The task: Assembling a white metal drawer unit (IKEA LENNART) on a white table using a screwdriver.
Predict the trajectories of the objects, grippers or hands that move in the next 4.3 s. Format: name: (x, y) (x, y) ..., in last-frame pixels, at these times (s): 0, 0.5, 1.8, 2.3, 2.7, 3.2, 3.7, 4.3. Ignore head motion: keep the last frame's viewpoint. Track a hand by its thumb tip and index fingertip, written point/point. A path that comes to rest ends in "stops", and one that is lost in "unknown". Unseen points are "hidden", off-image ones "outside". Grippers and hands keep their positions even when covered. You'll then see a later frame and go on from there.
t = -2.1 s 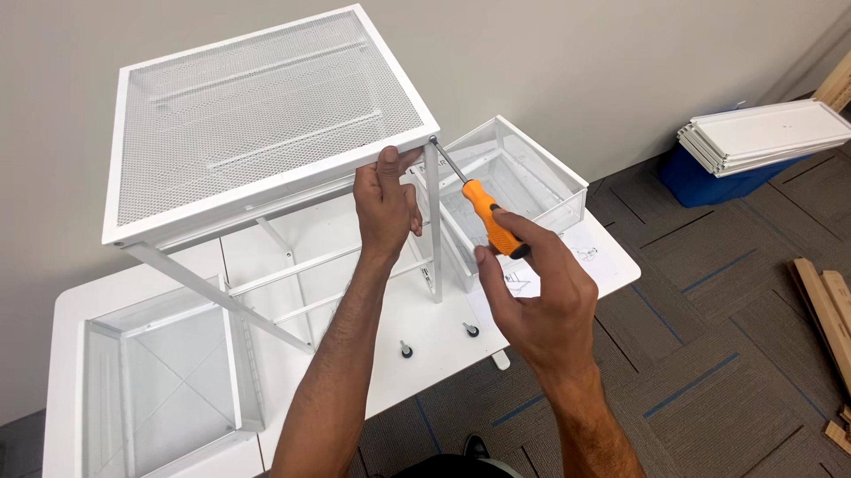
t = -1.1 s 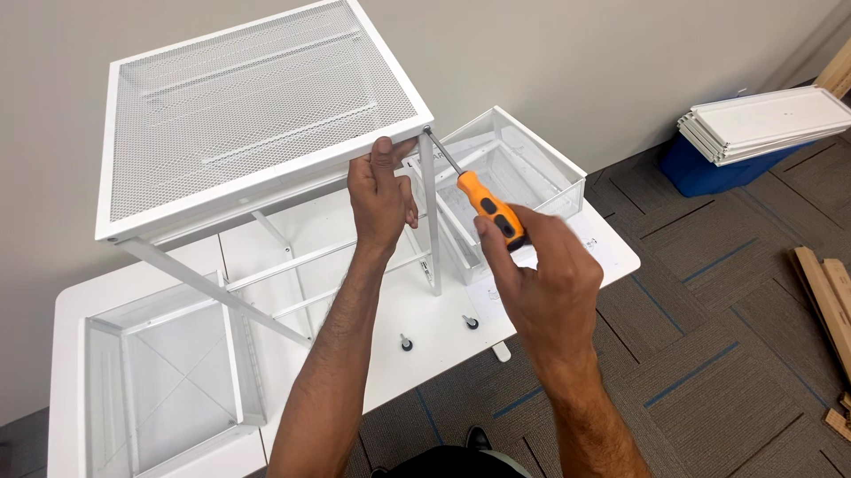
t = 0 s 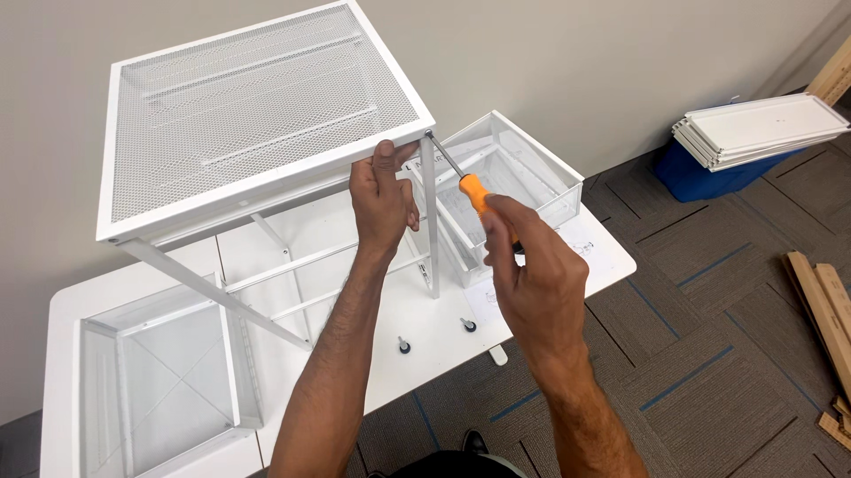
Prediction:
orange-handled screwdriver: (473, 190) (471, 190) (560, 317) (565, 318) (560, 321) (557, 319) (554, 323) (519, 310)
left hand: (379, 143)/(400, 153) (381, 143)/(401, 151) (494, 300)/(498, 287) (490, 303)/(497, 285) (481, 296)/(481, 293) (479, 297)/(484, 286) (471, 307)/(479, 285) (464, 301)/(463, 298)
right hand: (486, 221)/(486, 197) (473, 231)/(494, 198) (571, 319)/(567, 322) (582, 324)/(574, 321) (575, 327)/(569, 323) (572, 323)/(565, 321) (568, 328)/(562, 325) (535, 317)/(527, 309)

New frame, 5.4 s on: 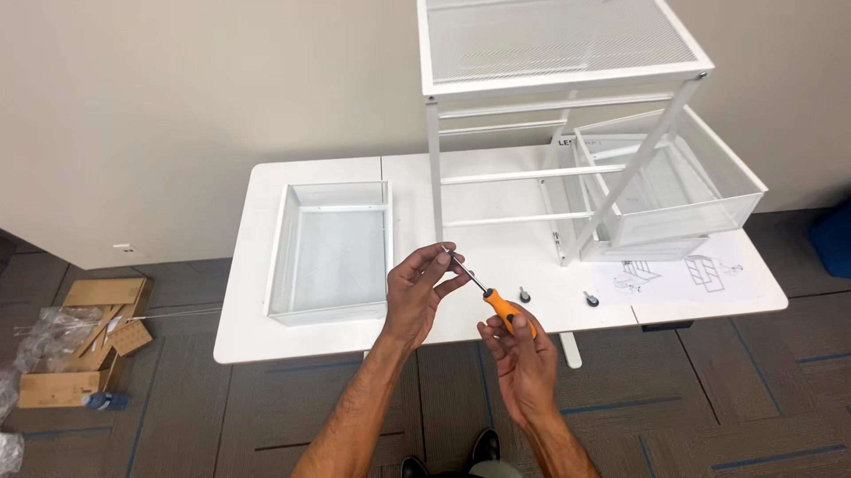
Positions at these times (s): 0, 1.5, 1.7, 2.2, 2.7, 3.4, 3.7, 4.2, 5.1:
orange-handled screwdriver: (496, 301) (468, 179) (458, 161) (459, 157) (453, 149) stops
small metal screw: (447, 251) (436, 112) (429, 99) (430, 97) (428, 91) (424, 89) (427, 94) (426, 91) (423, 88)
left hand: (446, 258)/(454, 249) (426, 108)/(437, 112) stops
right hand: (521, 317)/(500, 303) (466, 214)/(480, 192) (458, 193)/(468, 174) (458, 188)/(468, 161) (449, 177)/(466, 150) (454, 185)/(452, 157) (446, 180)/(469, 158) (439, 188)/(462, 167) (445, 180)/(456, 164)

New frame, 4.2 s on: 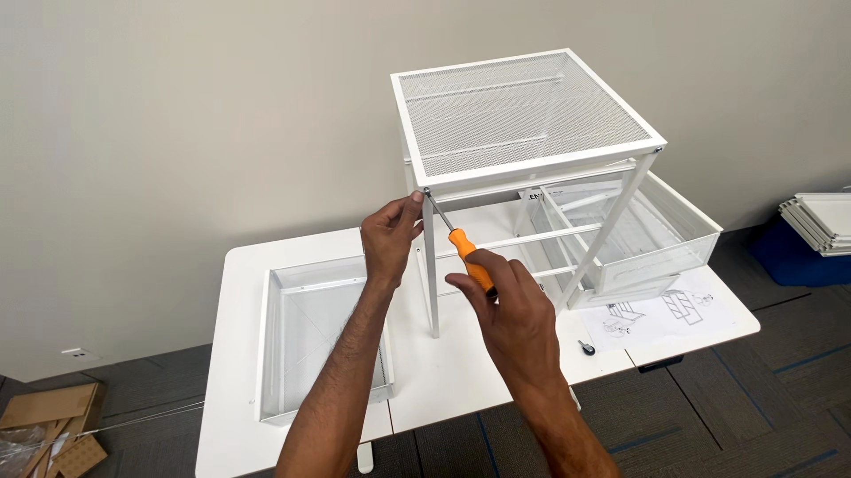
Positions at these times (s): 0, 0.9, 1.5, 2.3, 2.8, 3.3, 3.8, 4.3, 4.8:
right hand: (449, 281)/(470, 259) (457, 275)/(466, 260) (460, 266)/(471, 232) (463, 266)/(470, 237) (463, 279)/(464, 245) (451, 262)/(462, 241) (457, 279)/(470, 247) (447, 268)/(456, 254) (457, 275)/(475, 241)

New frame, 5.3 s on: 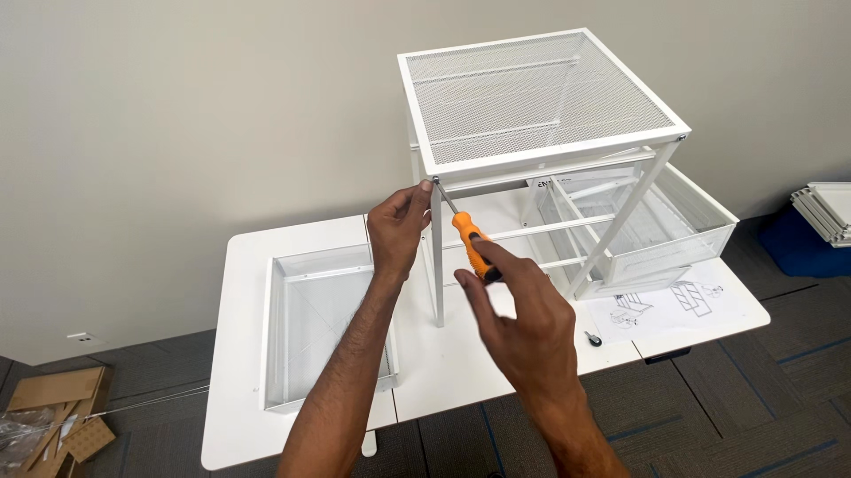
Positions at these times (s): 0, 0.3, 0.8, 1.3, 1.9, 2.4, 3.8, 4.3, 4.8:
right hand: (463, 274)/(479, 244) (468, 270)/(492, 251) (476, 262)/(504, 245) (464, 284)/(468, 252) (469, 263)/(494, 282) (464, 280)/(459, 251) (477, 252)/(500, 236) (456, 278)/(464, 250) (481, 252)/(497, 247)

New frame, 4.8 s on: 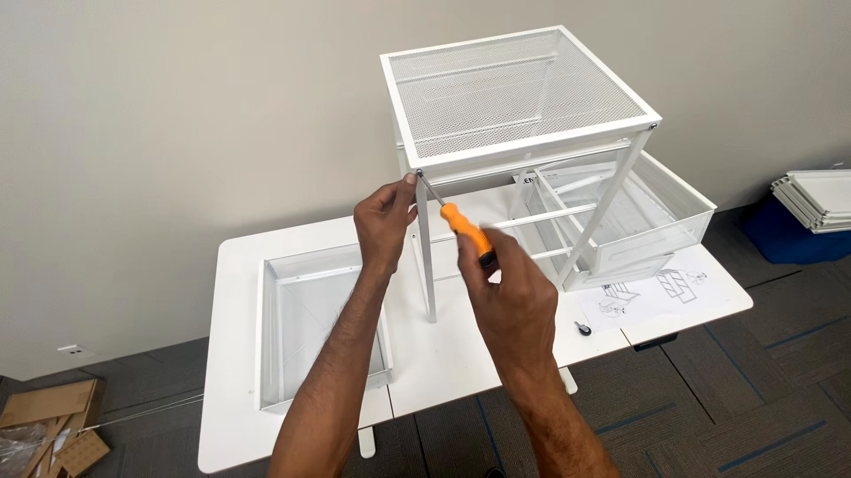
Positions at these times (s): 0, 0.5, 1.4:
right hand: (464, 240)/(479, 234) (459, 266)/(457, 234) (452, 256)/(454, 220)

